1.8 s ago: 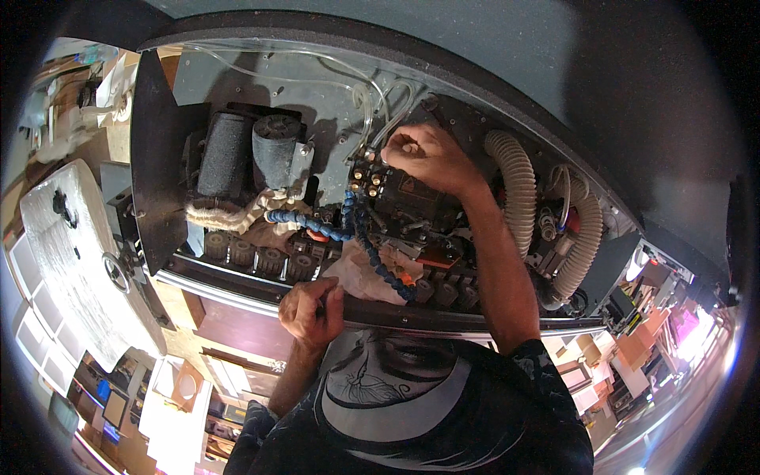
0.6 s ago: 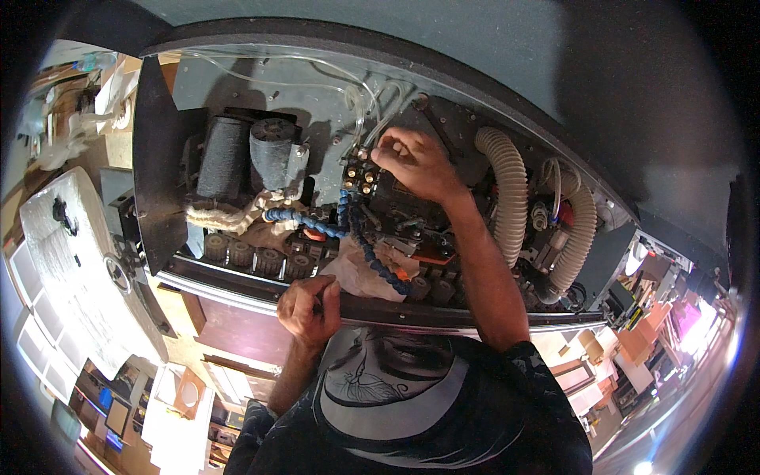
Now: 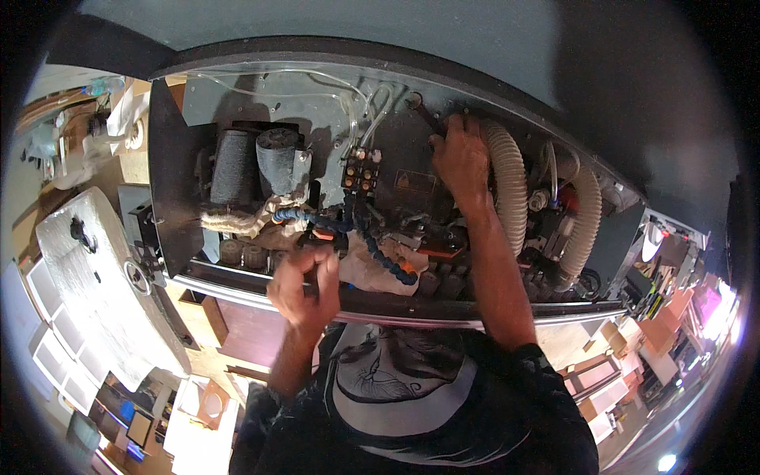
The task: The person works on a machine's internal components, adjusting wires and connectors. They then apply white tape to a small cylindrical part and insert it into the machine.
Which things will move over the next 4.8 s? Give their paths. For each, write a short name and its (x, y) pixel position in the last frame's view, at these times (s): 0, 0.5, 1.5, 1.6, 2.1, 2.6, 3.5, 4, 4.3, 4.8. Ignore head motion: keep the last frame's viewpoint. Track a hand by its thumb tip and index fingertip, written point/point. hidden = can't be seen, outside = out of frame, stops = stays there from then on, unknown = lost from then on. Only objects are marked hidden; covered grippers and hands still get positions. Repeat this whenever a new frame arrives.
dark metal wrench: (433, 125) (428, 131) (420, 161) (419, 164) (415, 162) (407, 155) (417, 157) (421, 161) (413, 163) (425, 160)
left hand: (328, 251)/(324, 251) (377, 190)/(382, 134) (373, 197)/(381, 141) (374, 197)/(383, 142) (381, 191)/(387, 142) stops
right hand: (431, 135)/(445, 128) (435, 142)/(445, 133) (431, 169)/(430, 163) (429, 169)/(429, 163) (425, 169)/(422, 157) (395, 160)/(398, 149) (438, 160)/(425, 153) (439, 163)/(427, 157) (409, 165)/(409, 155) (445, 159)/(434, 155)

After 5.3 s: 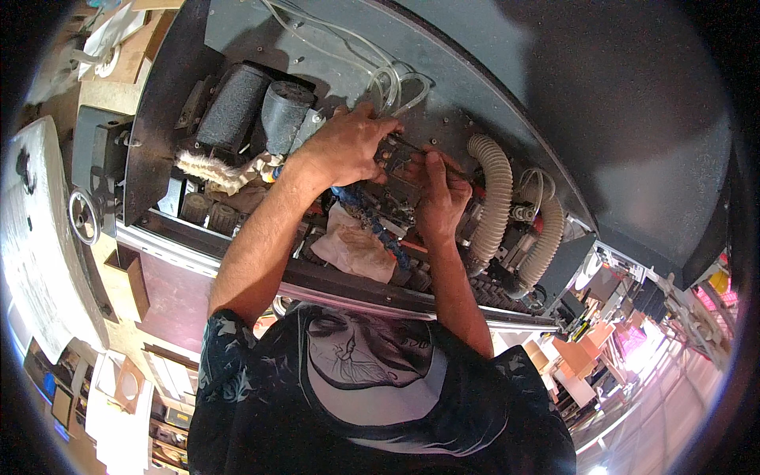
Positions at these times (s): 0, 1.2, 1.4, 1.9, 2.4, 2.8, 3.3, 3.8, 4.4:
dark metal wrench: (431, 158) (433, 155) (431, 158) (424, 153) (431, 159) (427, 155) (419, 155) (414, 161) (423, 154)
right hand: (433, 157)/(423, 151) (427, 152)/(420, 146) (417, 148)/(418, 145) (440, 158)/(425, 149) (418, 148)/(418, 143) (445, 160)/(431, 152) (433, 157)/(418, 149) (400, 148)/(403, 150) (436, 154)/(421, 146)

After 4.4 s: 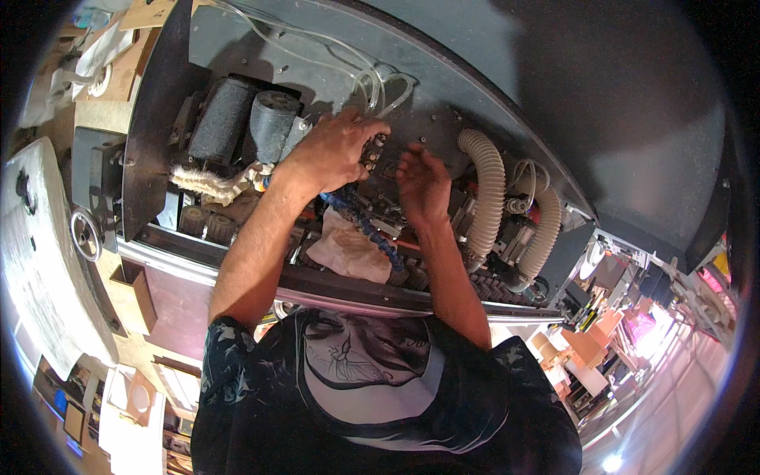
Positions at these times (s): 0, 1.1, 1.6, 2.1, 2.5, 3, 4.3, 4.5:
right hand: (426, 152)/(411, 145) (395, 148)/(399, 147) (424, 154)/(408, 149) (395, 143)/(395, 154) (429, 152)/(414, 148) (397, 148)/(399, 152) (433, 149)/(417, 148) (432, 153)/(414, 147)

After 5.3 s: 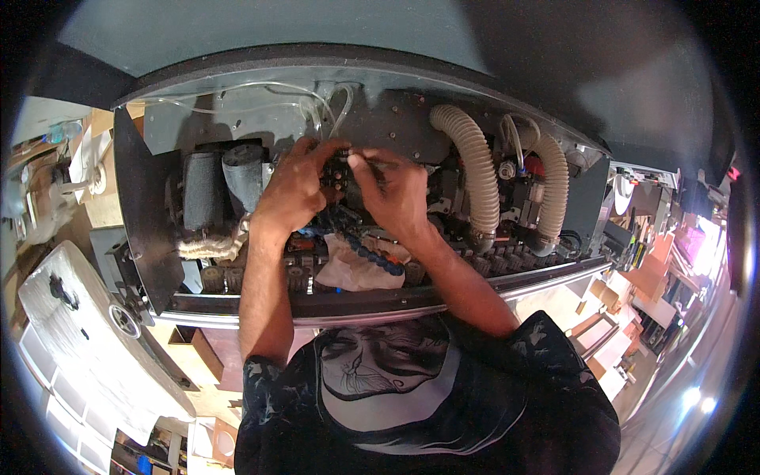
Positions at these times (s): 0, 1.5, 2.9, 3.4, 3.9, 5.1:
right hand: (361, 158)/(362, 159) (398, 151)/(381, 149) (394, 150)/(378, 150) (395, 150)/(384, 156) (387, 153)/(376, 155) (360, 162)/(368, 171)

